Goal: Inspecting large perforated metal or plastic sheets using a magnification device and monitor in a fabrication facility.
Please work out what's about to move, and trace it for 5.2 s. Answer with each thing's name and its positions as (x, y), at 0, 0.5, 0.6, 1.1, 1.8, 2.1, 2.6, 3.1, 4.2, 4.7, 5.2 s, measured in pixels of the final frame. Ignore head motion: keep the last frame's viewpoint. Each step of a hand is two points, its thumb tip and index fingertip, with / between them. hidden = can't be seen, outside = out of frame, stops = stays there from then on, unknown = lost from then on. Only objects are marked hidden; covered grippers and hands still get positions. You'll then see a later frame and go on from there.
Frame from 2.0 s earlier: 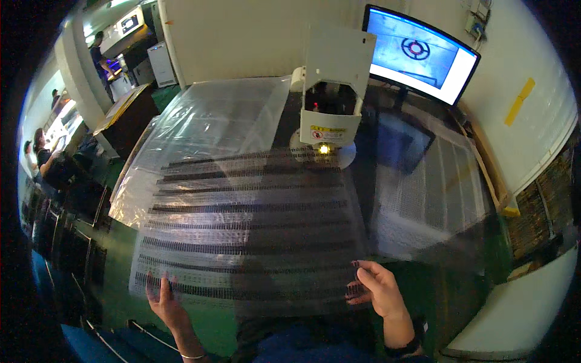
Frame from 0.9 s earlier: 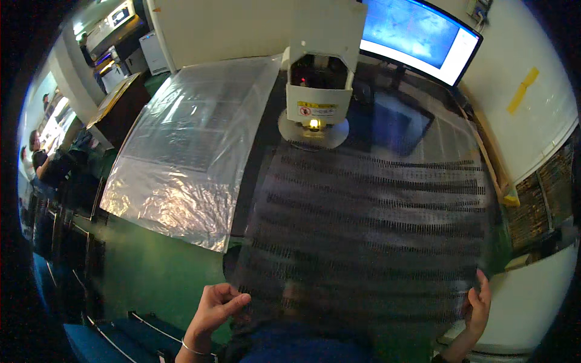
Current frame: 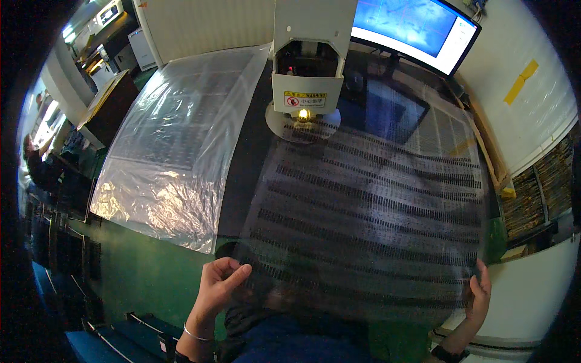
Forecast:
transparent film sheet with black stripes: (370, 216) (369, 214) (369, 214) (369, 213) (375, 222) (378, 223) (378, 217) (377, 216) (364, 216) (385, 218) (365, 213)
left hand: (248, 268)/(244, 276) (248, 264)/(245, 273) (248, 264)/(245, 273) (241, 261)/(244, 262) (255, 284)/(251, 294) (262, 281)/(259, 284) (261, 271)/(259, 271) (260, 269)/(259, 268) (266, 253)/(270, 249) (250, 268)/(251, 256) (233, 279)/(227, 254)
right hand: (474, 276)/(475, 258) (475, 274)/(476, 257) (475, 273)/(476, 256) (475, 273)/(477, 255) (472, 289)/(479, 265) (473, 290)/(483, 265) (475, 286)/(479, 262) (475, 285)/(480, 260) unknown

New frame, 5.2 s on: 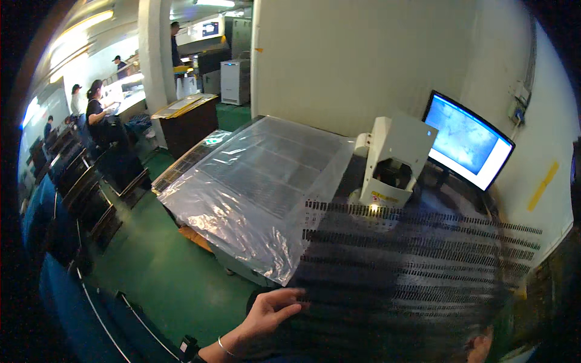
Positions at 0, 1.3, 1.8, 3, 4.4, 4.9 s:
transparent film sheet with black stripes: (404, 286) (260, 223) (270, 269) (307, 261) stops
left hand: (299, 306)/(298, 288) (177, 259)/(175, 247) (190, 292)/(185, 281) (209, 279)/(198, 264) (214, 276)/(203, 262) (214, 276)/(205, 265)
right hand: (481, 334)/(485, 324) (421, 321)/(429, 298) (327, 349)/(325, 338) (373, 322)/(366, 324) (374, 317)/(369, 320) (380, 314)/(369, 320)

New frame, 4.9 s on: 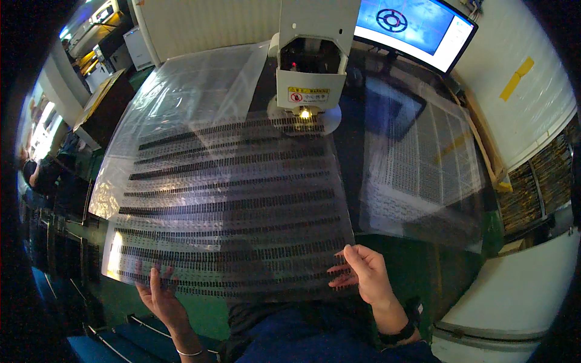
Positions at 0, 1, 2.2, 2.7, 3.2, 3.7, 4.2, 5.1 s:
transparent film sheet with black stripes: (231, 207) (227, 223) (230, 210) (230, 210) (228, 209) (201, 235) (357, 228) (370, 215)
left hand: (151, 272)/(142, 263) (150, 284)/(139, 277) (152, 278)/(140, 269) (152, 276)/(143, 267) (151, 275)/(143, 267) (133, 304)/(129, 296) (230, 305)/(229, 296) (245, 275)/(243, 280)
right hand: (348, 249)/(338, 259) (339, 274)/(337, 272) (343, 261)/(339, 260) (343, 261)/(340, 260) (341, 261)/(339, 258) (303, 282)/(302, 254) (469, 270)/(474, 246) (473, 267)/(476, 250)

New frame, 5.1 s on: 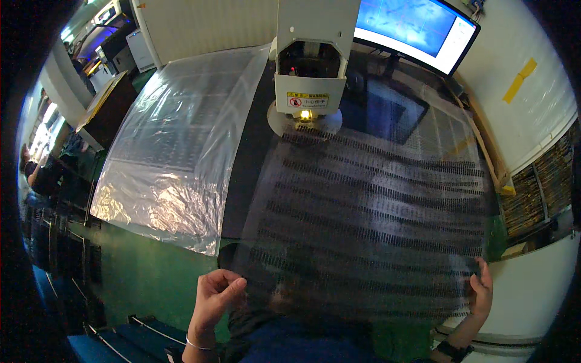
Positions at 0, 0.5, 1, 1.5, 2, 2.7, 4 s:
left hand: (244, 281)/(242, 286) (242, 274)/(242, 278) (241, 273)/(241, 275) (241, 273)/(241, 264) (251, 283)/(252, 286) (262, 288)/(261, 288) (257, 279)/(257, 277)
right hand: (474, 275)/(477, 257) (474, 271)/(476, 253) (474, 270)/(476, 252) (475, 271)/(476, 252) (473, 283)/(479, 257) (474, 290)/(486, 259) (473, 279)/(484, 249)

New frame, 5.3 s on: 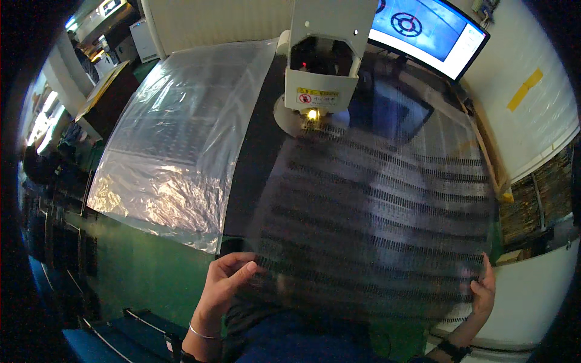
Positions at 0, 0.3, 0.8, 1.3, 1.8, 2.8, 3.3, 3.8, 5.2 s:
transparent film sheet with black stripes: (379, 218) (374, 237) (382, 227) (386, 211) (383, 197) (308, 125) (296, 122) (297, 128) (311, 125)
left hand: (254, 266)/(256, 260) (259, 260)/(262, 253) (251, 273)/(253, 259) (241, 277)/(241, 260) (229, 279)/(229, 261) (127, 190)/(143, 205) (116, 193)/(136, 216) (115, 192)/(136, 210) (122, 181)/(140, 199)
right hand: (473, 284)/(484, 252) (468, 293)/(480, 262) (469, 288)/(479, 263) (469, 281)/(479, 260) (470, 273)/(481, 248) (516, 205)/(506, 169) (509, 185)/(512, 170) (508, 184)/(510, 169) (509, 181)/(508, 167)

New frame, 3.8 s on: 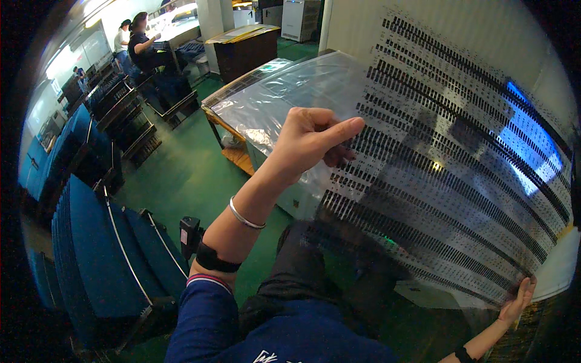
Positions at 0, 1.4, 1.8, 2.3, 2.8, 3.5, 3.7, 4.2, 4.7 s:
transparent film sheet with black stripes: (443, 168) (447, 171) (445, 172) (454, 197) (443, 178) (441, 177) (429, 160) (409, 155) (398, 155)
left hand: (359, 122)/(349, 143) (370, 122)/(358, 140) (365, 121)/(355, 140) (248, 125)/(253, 129) (234, 130)/(240, 136) (232, 133)/(236, 139) (229, 139)/(231, 146) (224, 157)/(231, 155) (223, 160)/(224, 155)
right hand: (528, 280)/(533, 273) (529, 280)/(532, 273) (527, 284)/(532, 275) (525, 253)/(525, 254) (520, 238)/(519, 246) (519, 246)/(520, 251) (499, 263)/(507, 265) (470, 284)/(480, 277) (465, 285)/(477, 278)

